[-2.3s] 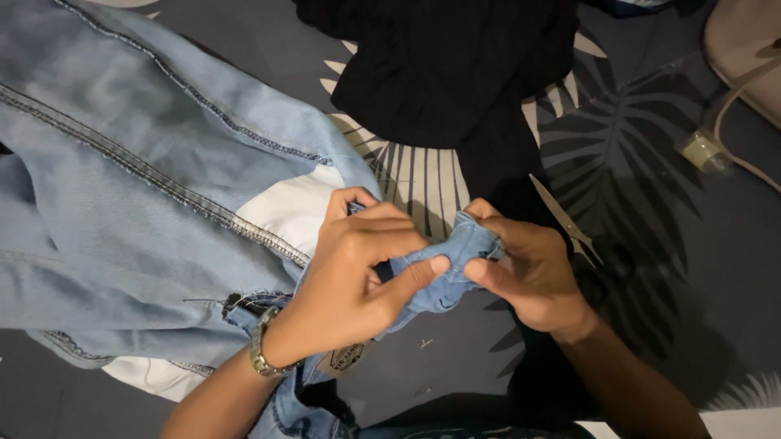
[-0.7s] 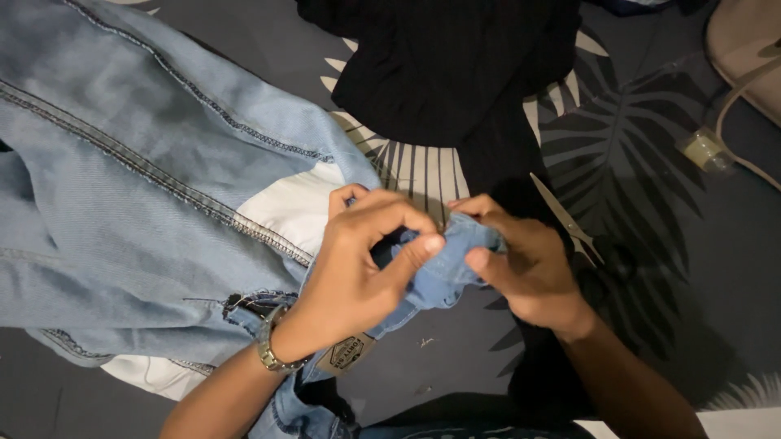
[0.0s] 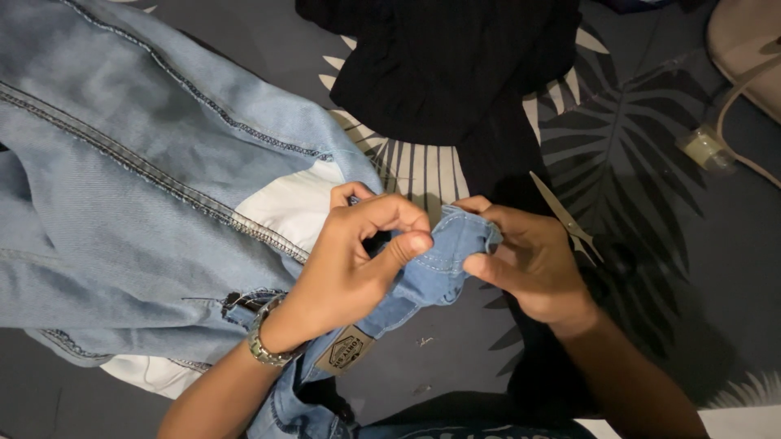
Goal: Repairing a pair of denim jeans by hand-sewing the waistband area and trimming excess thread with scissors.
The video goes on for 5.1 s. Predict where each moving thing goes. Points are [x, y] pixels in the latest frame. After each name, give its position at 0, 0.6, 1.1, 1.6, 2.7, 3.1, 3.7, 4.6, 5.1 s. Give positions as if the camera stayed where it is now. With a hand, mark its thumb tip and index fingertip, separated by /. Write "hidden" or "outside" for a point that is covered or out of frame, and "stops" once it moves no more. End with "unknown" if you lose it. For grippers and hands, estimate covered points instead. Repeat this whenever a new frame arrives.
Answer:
light blue denim jeans: [226, 222] [226, 220] [225, 222] [222, 222] [223, 219] [222, 218] [218, 212] [219, 207] [239, 197]
left hand: [432, 243]/[422, 241] [442, 288]/[427, 240] [433, 236]/[434, 220] [426, 205]/[429, 201] [429, 236]/[411, 215] [418, 260]/[403, 220] [427, 259]/[418, 216] [436, 285]/[458, 254] [481, 229]/[476, 208]
right hand: [468, 264]/[455, 234] [477, 246]/[467, 239] [468, 205]/[440, 199] [455, 256]/[436, 193] [443, 257]/[442, 201] [435, 264]/[445, 208] [448, 253]/[443, 190] [531, 275]/[533, 271] [540, 250]/[537, 207]

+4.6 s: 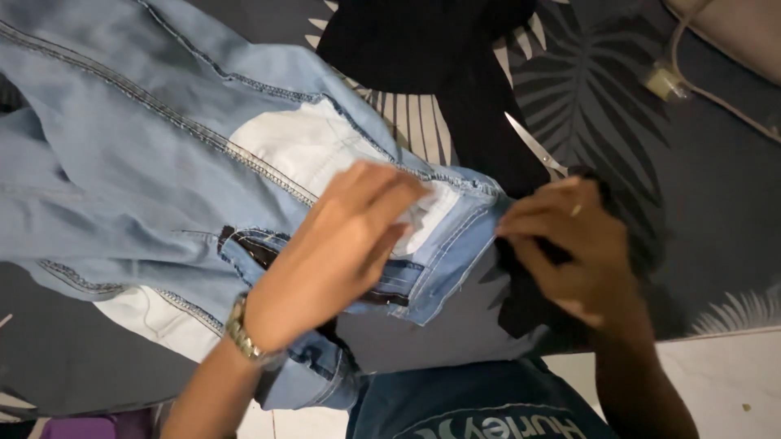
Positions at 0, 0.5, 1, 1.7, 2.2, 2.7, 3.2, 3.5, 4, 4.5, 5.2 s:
light blue denim jeans: [223, 165] [241, 155] [239, 162] [236, 159] [227, 161] [209, 179] [156, 211] [140, 184] [152, 185] [148, 172] [145, 164]
left hand: [416, 233]/[433, 200] [461, 188]/[457, 169] [448, 177]/[441, 180] [416, 181]/[417, 158] [416, 173]/[408, 158] [438, 265]/[428, 206] [330, 182]/[340, 172] [355, 179]/[361, 173] [357, 138]/[373, 126] [351, 121]/[375, 113] [370, 182]/[374, 169]
right hand: [510, 231]/[509, 223] [519, 208]/[514, 168] [494, 218]/[494, 190] [516, 229]/[517, 218] [492, 254]/[478, 186] [503, 188]/[483, 163] [429, 204]/[399, 153] [469, 214]/[436, 174] [451, 173]/[419, 139] [419, 205]/[395, 148] [433, 184]/[407, 157]

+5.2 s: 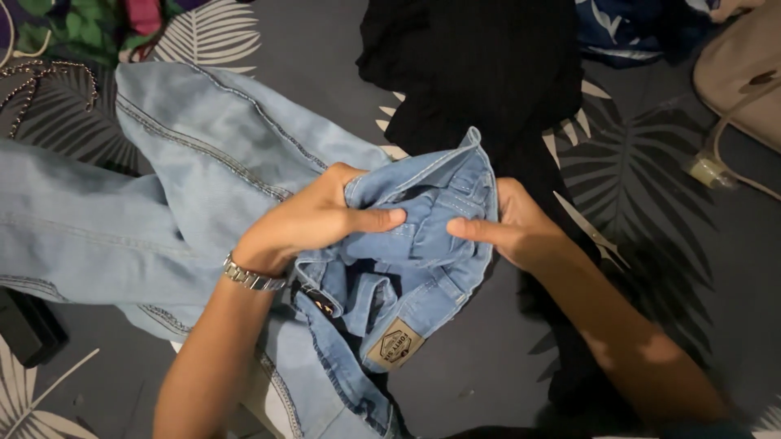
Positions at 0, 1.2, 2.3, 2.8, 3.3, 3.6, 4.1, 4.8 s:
light blue denim jeans: [244, 207] [251, 222] [234, 237] [225, 244] [219, 248] [213, 245] [213, 249] [213, 252]
left hand: [402, 223]/[406, 215] [380, 202]/[394, 228] [357, 206]/[372, 241] [360, 205]/[370, 229] [338, 194]/[358, 213] [342, 192]/[355, 207] [342, 192]/[364, 214] [358, 218]/[370, 224]
right hand: [453, 228]/[433, 207] [455, 246]/[428, 209] [403, 225]/[379, 242] [418, 324]/[375, 259] [424, 317]/[393, 275] [423, 310]/[401, 281] [426, 320]/[404, 290] [417, 277]/[398, 265]

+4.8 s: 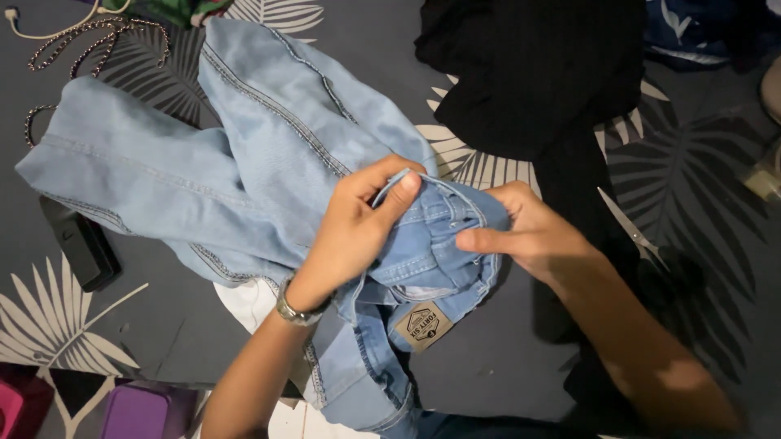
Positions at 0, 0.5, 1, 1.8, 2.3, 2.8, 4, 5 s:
left hand: [417, 179]/[425, 189] [418, 178]/[422, 188] [441, 268]/[454, 200] [435, 250]/[446, 177] [421, 233]/[427, 177] [411, 204]/[414, 232] [444, 246]/[462, 214] [447, 230]/[465, 202]
right hand: [461, 247]/[442, 236] [476, 243]/[449, 232] [492, 246]/[460, 238] [501, 240]/[471, 224] [493, 247]/[465, 220] [499, 224]/[460, 212] [504, 237]/[463, 223] [497, 226]/[478, 216]

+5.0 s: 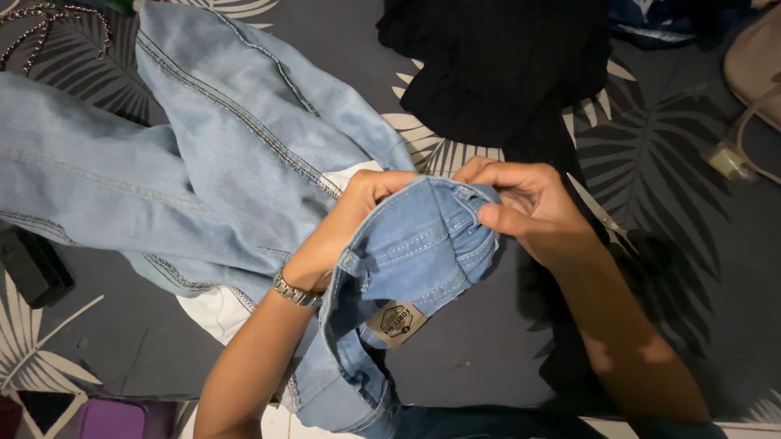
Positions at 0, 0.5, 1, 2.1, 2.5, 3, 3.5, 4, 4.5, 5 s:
light blue denim jeans: [242, 195] [247, 195] [302, 188] [337, 178] [343, 174] [348, 176] [348, 176] [348, 176] [336, 180] [345, 180]
thin blue-green sewing thread: hidden hidden hidden hidden hidden [548, 293] [618, 268] [667, 298] [685, 278] [687, 244]
left hand: [427, 224]/[445, 193] [461, 236]/[483, 196] [492, 215]/[490, 200] [478, 222]/[482, 210] [480, 193]/[466, 191] [542, 334]/[546, 339] [565, 404]/[612, 371] [548, 242]/[564, 214] [527, 212]/[519, 203] [528, 197]/[525, 186]
right hand: [479, 219]/[459, 208] [488, 238]/[484, 168] [564, 309]/[538, 298] [586, 264]/[597, 260] [575, 276]/[591, 265] [612, 306]/[611, 296] [693, 336]/[662, 331] outside outside outside

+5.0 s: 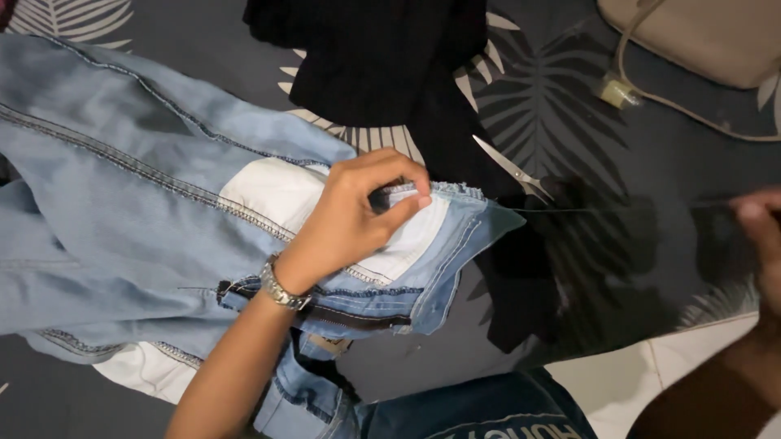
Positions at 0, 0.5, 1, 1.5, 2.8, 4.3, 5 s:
black-handled scissors: [522, 177] [522, 177] [522, 177] [579, 248] [505, 237] [494, 223] [495, 225]
thin blue-green sewing thread: [598, 210] [585, 162] [486, 168] [507, 167] [478, 183] [468, 186] [471, 190]
left hand: [425, 202]/[420, 191] [423, 186]/[421, 183] [415, 164]/[417, 174] [412, 158]/[415, 169] [416, 170]/[423, 168] [413, 172]/[422, 170] [412, 176]/[420, 175]
right hand: [740, 212]/[732, 223] [683, 133]/[696, 126] [559, 224]/[580, 204] [598, 281]/[618, 258] [534, 283]/[562, 229] [532, 274]/[555, 222] [522, 273]/[549, 225]

